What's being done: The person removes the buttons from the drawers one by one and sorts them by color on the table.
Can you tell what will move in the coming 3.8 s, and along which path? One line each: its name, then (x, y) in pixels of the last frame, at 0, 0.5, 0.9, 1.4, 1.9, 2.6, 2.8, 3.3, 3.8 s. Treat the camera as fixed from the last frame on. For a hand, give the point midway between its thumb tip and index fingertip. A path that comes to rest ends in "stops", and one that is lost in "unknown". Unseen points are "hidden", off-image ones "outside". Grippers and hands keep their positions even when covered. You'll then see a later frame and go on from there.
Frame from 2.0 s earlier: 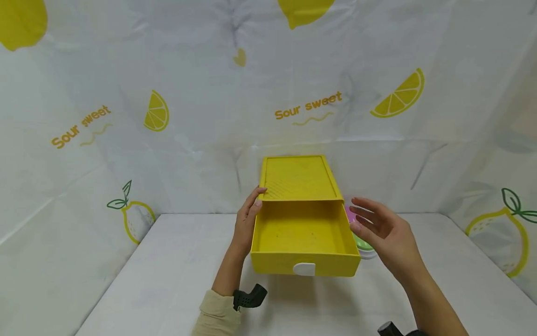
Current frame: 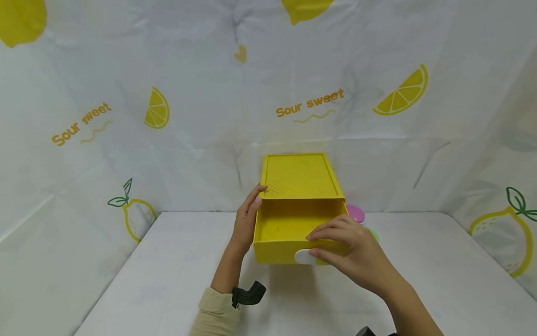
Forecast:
yellow drawer with white handle: (303, 237) (300, 228) (301, 222) (300, 217) (300, 216) (302, 210) stops
right hand: (317, 249) (315, 235) (315, 220) (315, 216) (309, 220) (309, 212) (310, 214) (313, 220) (307, 236)

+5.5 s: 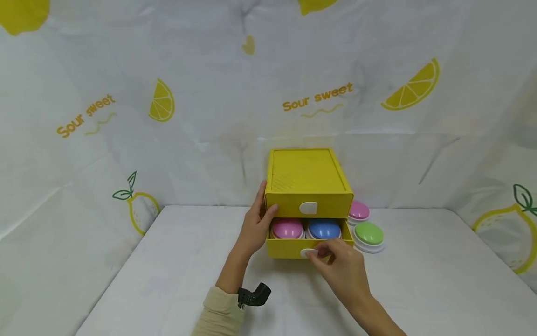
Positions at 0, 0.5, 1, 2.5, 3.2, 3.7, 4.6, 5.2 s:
yellow drawer with white handle: (309, 241) (311, 248) (311, 252) stops
blue button with white base: (324, 230) (324, 230) (324, 230) (323, 244) (324, 247) (326, 245) (340, 235) (382, 243)
right hand: (318, 255) (321, 265) (322, 276) (323, 240) (324, 242) (325, 245) (351, 228) (391, 231)

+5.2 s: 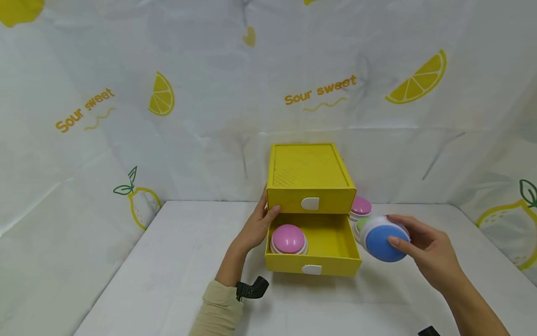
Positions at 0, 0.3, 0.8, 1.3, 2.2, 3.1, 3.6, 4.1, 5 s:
blue button with white base: (385, 240) (390, 248) (390, 263) (391, 262) (392, 261) (382, 258) (378, 259) (378, 259) (385, 258)
right hand: (394, 228) (397, 234) (395, 247) (396, 248) (395, 260) (382, 256) (379, 257) (378, 257) (371, 233)

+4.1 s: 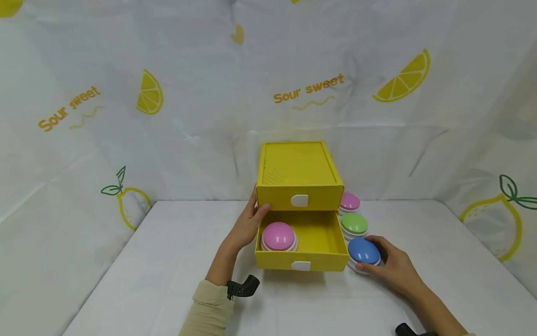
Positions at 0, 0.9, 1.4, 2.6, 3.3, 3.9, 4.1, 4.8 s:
pink button with white base: (279, 238) (279, 238) (279, 238) (278, 237) (278, 239) (277, 237) (277, 236) (287, 231)
right hand: (366, 253) (359, 229) (318, 228) (285, 232) (284, 239) (278, 232) (276, 232) (289, 224)

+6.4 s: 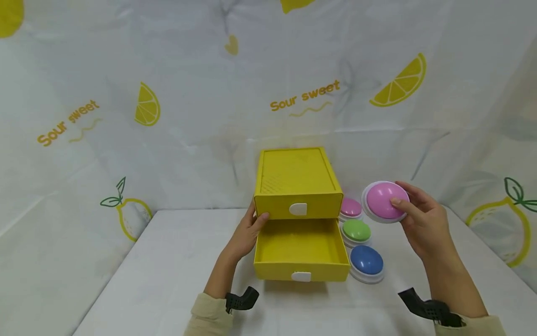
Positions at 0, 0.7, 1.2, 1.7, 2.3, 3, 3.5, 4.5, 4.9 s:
pink button with white base: (385, 202) (396, 216) (391, 232) (390, 234) (390, 235) (385, 222) (380, 211) (376, 210) (376, 210)
right hand: (401, 192) (411, 205) (405, 219) (407, 226) (407, 233) (400, 219) (392, 208) (385, 197) (365, 202)

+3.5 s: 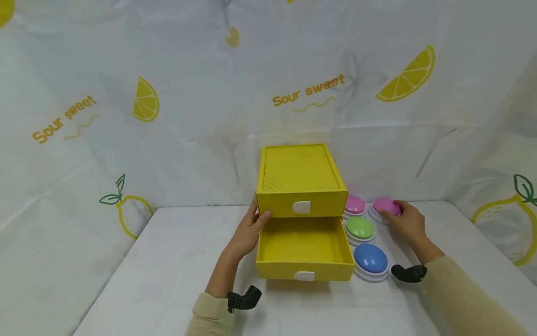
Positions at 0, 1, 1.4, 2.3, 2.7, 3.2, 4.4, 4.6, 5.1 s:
yellow drawer with white handle: (305, 254) (305, 254) (305, 254) (305, 254) (305, 254) (304, 255) (305, 244) stops
right hand: (397, 206) (390, 195) (370, 201) (352, 223) (341, 236) (321, 257) (318, 248) (318, 257) (315, 260)

